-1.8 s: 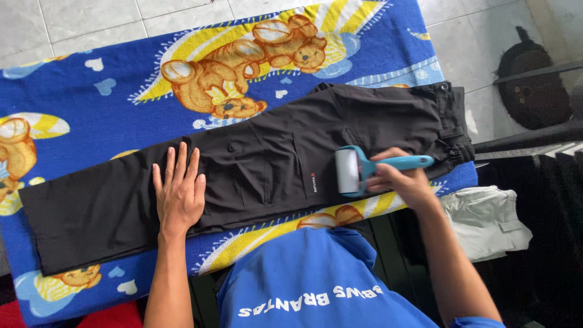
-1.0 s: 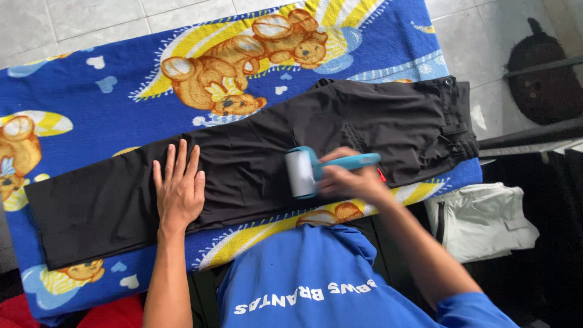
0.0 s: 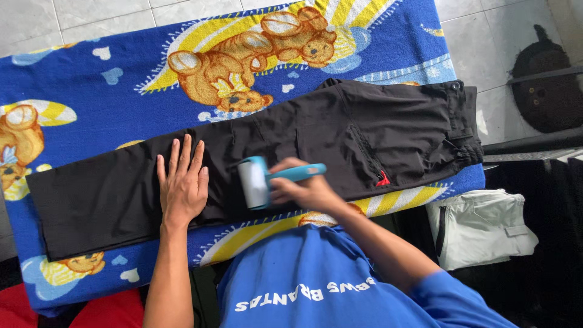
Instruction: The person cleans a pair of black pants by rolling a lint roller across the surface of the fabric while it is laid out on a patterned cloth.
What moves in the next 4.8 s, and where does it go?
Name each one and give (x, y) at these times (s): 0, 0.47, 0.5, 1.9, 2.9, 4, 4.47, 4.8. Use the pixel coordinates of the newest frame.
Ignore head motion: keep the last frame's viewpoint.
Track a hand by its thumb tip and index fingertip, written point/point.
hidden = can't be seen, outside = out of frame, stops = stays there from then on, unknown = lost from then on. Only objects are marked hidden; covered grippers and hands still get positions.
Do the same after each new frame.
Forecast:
blue-handled lint roller: (271, 179) (384, 165) (379, 165) (330, 137) (343, 126) (316, 131) (293, 135) (388, 117)
left hand: (206, 170)/(200, 142) (207, 169)/(201, 141) (206, 169)/(201, 141) (222, 170)/(215, 142) stops
right hand: (275, 180)/(271, 173) (394, 163)/(389, 157) (390, 164)/(385, 158) (337, 134)/(333, 129) (352, 124)/(348, 119) (320, 129)/(317, 122) (299, 133)/(295, 128) (397, 111)/(394, 107)

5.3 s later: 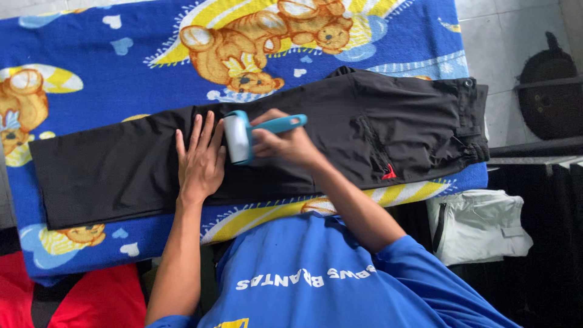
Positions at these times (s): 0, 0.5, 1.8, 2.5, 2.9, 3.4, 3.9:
blue-handled lint roller: (256, 132) (388, 114) (365, 121) (344, 127) (349, 125) (283, 136) (368, 122)
right hand: (259, 131)/(256, 125) (398, 110)/(394, 104) (373, 120)/(369, 115) (351, 126)/(348, 120) (355, 124)/(352, 118) (286, 135)/(284, 128) (376, 120)/(372, 115)

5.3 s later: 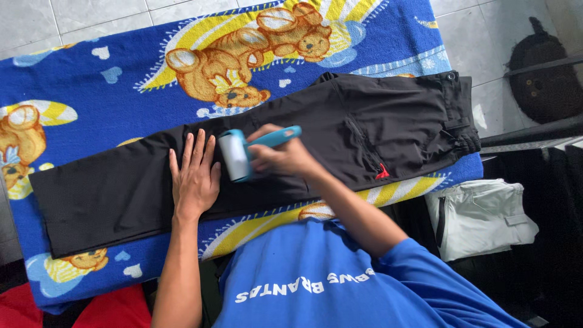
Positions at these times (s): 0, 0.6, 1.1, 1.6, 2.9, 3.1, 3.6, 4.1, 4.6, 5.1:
blue-handled lint roller: (252, 149) (381, 120) (243, 154) (378, 122) (352, 125) (278, 144) (324, 136) (319, 136) (282, 143) (359, 127)
right hand: (252, 148)/(249, 141) (388, 118)/(384, 112) (247, 154)/(243, 148) (388, 121)/(385, 114) (358, 123)/(355, 117) (279, 143)/(277, 136) (330, 135)/(328, 130) (325, 133)/(322, 128) (286, 143)/(283, 136) (368, 126)/(364, 120)

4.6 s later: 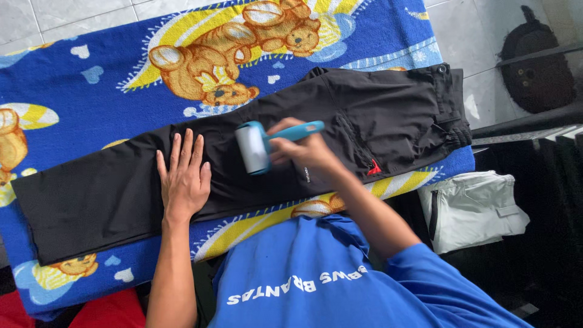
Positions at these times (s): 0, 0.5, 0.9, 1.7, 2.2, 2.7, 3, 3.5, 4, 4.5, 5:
blue-handled lint roller: (271, 142) (348, 124) (233, 149) (308, 133) (288, 139) (319, 130) (234, 153) (384, 115) (362, 86) (454, 92) (359, 74)
left hand: (208, 165)/(200, 136) (208, 164)/(199, 136) (209, 165)/(200, 137) (209, 165)/(201, 137) (209, 165)/(200, 136) (208, 165)/(200, 137) (209, 164)/(200, 137) (215, 154)/(206, 132) (324, 97)/(332, 69) (326, 104)/(328, 70) (327, 103)/(328, 66)
right hand: (275, 141)/(272, 134) (357, 122)/(354, 117) (238, 150)/(234, 142) (315, 133)/(312, 125) (295, 138)/(291, 132) (327, 128)/(323, 122) (237, 153)/(233, 145) (396, 110)/(391, 105) (372, 81)/(369, 77) (470, 86)/(466, 82) (370, 67)/(367, 62)

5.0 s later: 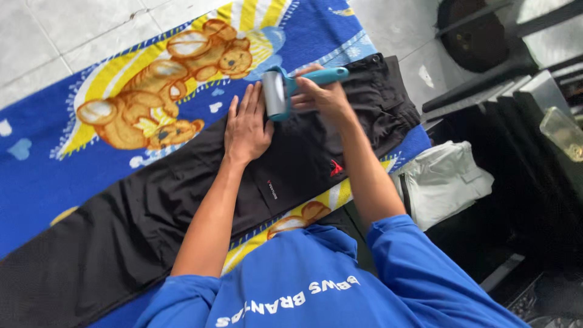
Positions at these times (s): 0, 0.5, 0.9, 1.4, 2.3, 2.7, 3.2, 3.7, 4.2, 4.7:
blue-handled lint roller: (293, 89) (400, 73) (346, 81) (356, 78) (309, 85) (408, 69) (303, 88) (401, 72) (322, 88) (382, 75)
left hand: (272, 123)/(262, 87) (271, 123)/(263, 88) (272, 123)/(264, 88) (272, 123)/(263, 88) (273, 124)/(263, 88) (271, 123)/(261, 87) (278, 124)/(261, 87) (285, 130)/(261, 87) (290, 137)/(260, 87) (290, 140)/(261, 87)
right hand: (301, 81)/(299, 76) (410, 65)/(408, 59) (354, 73)/(352, 69) (365, 70)/(362, 66) (312, 77)/(311, 73) (417, 59)/(416, 54) (307, 82)/(306, 77) (411, 64)/(408, 58) (327, 81)/(324, 75) (391, 66)/(389, 62)

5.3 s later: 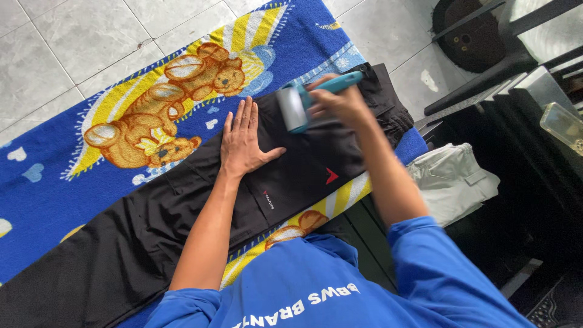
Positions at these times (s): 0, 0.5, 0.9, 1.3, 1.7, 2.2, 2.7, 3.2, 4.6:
blue-handled lint roller: (310, 99) (358, 86) (383, 77) (284, 105) (379, 80) (336, 90) (335, 92) (355, 113) (397, 99)
left hand: (285, 152)/(252, 101) (285, 154)/(252, 101) (286, 156)/(251, 101) (287, 157)/(252, 102) (286, 156)/(252, 101) (286, 156)/(252, 101) (285, 157)/(252, 101) (301, 158)/(264, 108) (323, 174)/(281, 126)
right hand: (313, 91)/(312, 88) (363, 77)/(361, 72) (390, 69)/(389, 64) (290, 98)/(288, 94) (388, 70)/(385, 65) (342, 81)/(340, 77) (344, 84)/(342, 80) (365, 97)/(365, 98) (406, 85)/(410, 84)

